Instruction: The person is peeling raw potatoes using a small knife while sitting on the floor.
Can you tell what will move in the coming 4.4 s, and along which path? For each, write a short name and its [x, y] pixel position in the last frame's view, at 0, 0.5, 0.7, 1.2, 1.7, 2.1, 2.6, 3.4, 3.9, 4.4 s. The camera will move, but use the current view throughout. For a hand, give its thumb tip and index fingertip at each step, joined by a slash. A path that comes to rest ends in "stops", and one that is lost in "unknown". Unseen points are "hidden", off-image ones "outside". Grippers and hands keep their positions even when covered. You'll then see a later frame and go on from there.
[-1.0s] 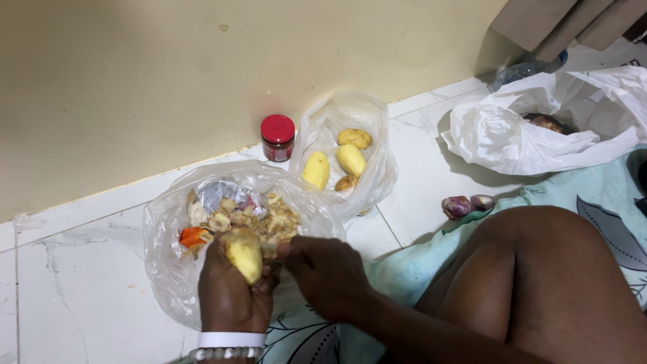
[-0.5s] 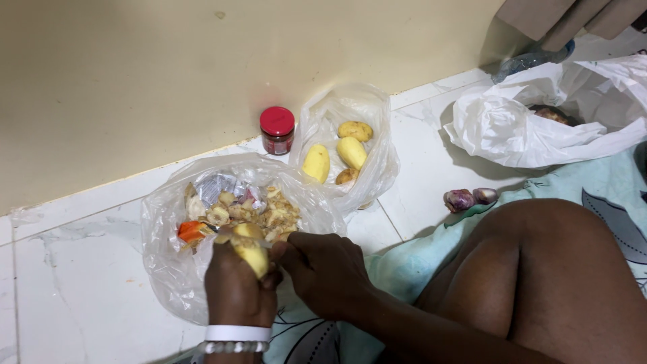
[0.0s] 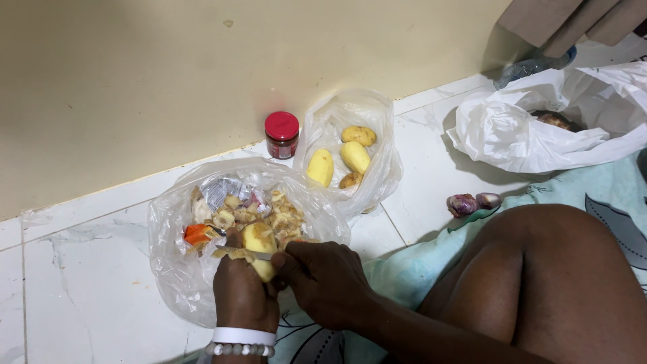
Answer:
partly peeled potato: [260, 250] [245, 253] [255, 253] [243, 252] [250, 252] [259, 252] [243, 255] [264, 257] [264, 258] [255, 263]
small paring knife: [265, 256] [281, 236] [262, 258] [286, 231] [288, 229] [260, 257] [282, 235] [264, 251] stops
left hand: [231, 234]/[260, 230] [224, 236]/[246, 229] [227, 235]/[255, 230] [217, 231]/[245, 220] [233, 231]/[252, 223] [232, 230]/[264, 221] [217, 231]/[249, 225] [235, 236]/[264, 251] [238, 241]/[265, 243] [228, 245]/[253, 237]
right hand: [277, 258]/[294, 276] [294, 237]/[299, 256] [272, 260]/[284, 279] [298, 233]/[307, 253] [300, 232]/[312, 251] [275, 260]/[289, 273] [294, 237]/[303, 258] [275, 254]/[295, 275] [279, 254]/[299, 270] [277, 253]/[291, 271]

